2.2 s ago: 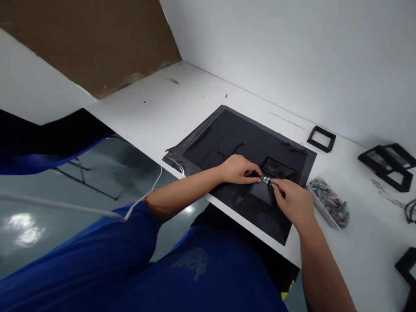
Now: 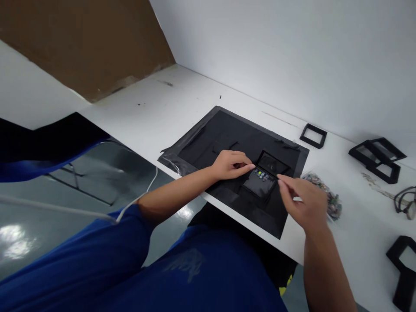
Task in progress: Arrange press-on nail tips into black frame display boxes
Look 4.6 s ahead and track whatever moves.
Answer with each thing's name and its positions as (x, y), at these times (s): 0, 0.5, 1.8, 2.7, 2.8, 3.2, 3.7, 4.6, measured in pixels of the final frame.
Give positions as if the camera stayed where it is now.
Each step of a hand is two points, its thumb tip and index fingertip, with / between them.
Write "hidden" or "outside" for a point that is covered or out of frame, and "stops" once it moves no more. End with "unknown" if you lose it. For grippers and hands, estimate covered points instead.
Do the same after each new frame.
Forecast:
left hand: (253, 168)/(251, 169) (310, 205)/(311, 201) (308, 208)/(298, 193) (302, 192)/(308, 194) (302, 192)/(310, 195) (306, 195)/(316, 197) (307, 200)/(311, 200) (314, 217)/(300, 200)
right hand: (285, 185)/(279, 179) (381, 185)/(380, 179) (323, 190)/(329, 198) (319, 192)/(319, 187) (316, 192)/(315, 187) (311, 194)/(310, 190) (321, 195)/(321, 190) (318, 192)/(314, 192)

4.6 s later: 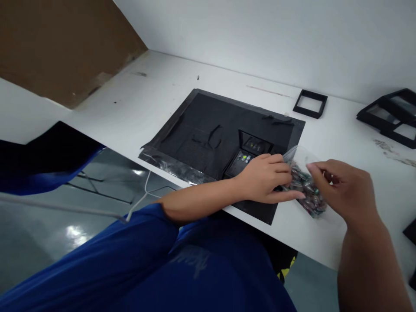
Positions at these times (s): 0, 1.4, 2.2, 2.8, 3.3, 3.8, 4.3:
teal glitter nail tip: hidden (294, 171) (296, 173) (296, 174) (300, 177) stops
left hand: (304, 200)/(289, 182) (300, 189)/(297, 180) (296, 187)/(299, 182) (294, 184)/(297, 180) (292, 179)/(300, 176) (293, 184)/(304, 183) (299, 184)/(304, 173)
right hand: (311, 169)/(308, 171) (322, 175)/(329, 164) (336, 176)/(333, 163) (306, 184)/(303, 175) (299, 176)/(303, 178) (307, 182)/(306, 184) (306, 180)/(305, 187)

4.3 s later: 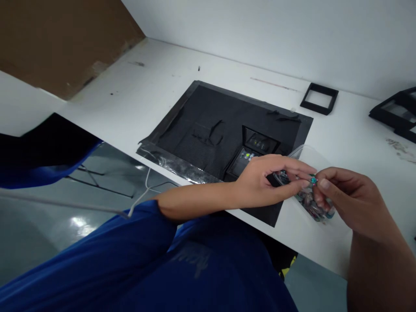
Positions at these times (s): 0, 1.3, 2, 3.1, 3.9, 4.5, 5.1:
teal glitter nail tip: (313, 180) (345, 185) (365, 192) hidden hidden hidden hidden
blue-grey nail tip: hidden hidden hidden hidden (309, 179) (353, 205) (317, 189)
left hand: (309, 188)/(316, 177) (313, 192)/(317, 172) (316, 205)/(321, 190) (308, 192)/(314, 173) (307, 188)/(312, 174) (312, 198)/(318, 181) (304, 197)/(312, 204)
right hand: (316, 183)/(314, 190) (352, 185)/(346, 187) (371, 185)/(364, 194) (297, 188)/(301, 190) (316, 190)/(317, 181) (357, 201)/(365, 200) (318, 205)/(320, 202)

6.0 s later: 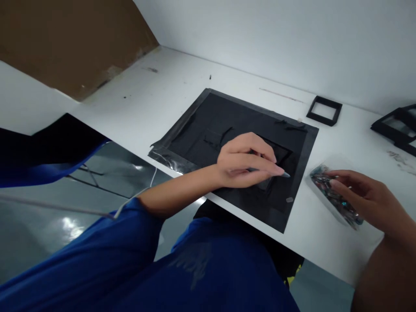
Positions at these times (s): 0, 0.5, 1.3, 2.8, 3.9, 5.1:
black hinged display box: (278, 161) (278, 161) (278, 161) (263, 166) (267, 164) (263, 147)
blue-grey nail tip: (285, 175) (258, 187) (270, 180) (263, 173) (269, 185) (269, 185)
left hand: (278, 172)/(280, 172) (263, 198)/(260, 199) (263, 201)/(270, 204) (255, 127)/(251, 139) (260, 149)/(263, 146) (248, 125)/(252, 129)
right hand: (331, 187)/(326, 178) (283, 218)/(275, 184) (281, 200)/(277, 177) (280, 176)/(280, 173) (280, 177)/(283, 173) (265, 177)/(278, 169)

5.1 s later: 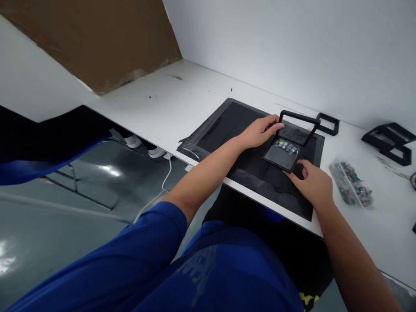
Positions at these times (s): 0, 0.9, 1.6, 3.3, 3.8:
black hinged display box: (289, 145) (293, 155) (297, 173) (297, 164) (297, 164)
clear plastic tub of nail tips: (352, 184) (352, 184) (352, 184) (353, 183) (339, 203)
left hand: (284, 124)/(280, 130) (291, 136)/(286, 140) (296, 156)/(287, 157) (301, 183)/(275, 177) (306, 205)/(292, 191)
right hand: (287, 172)/(296, 167) (282, 184)/(286, 187) (312, 175)/(312, 171) (352, 170)/(362, 160) (342, 183)/(339, 170)

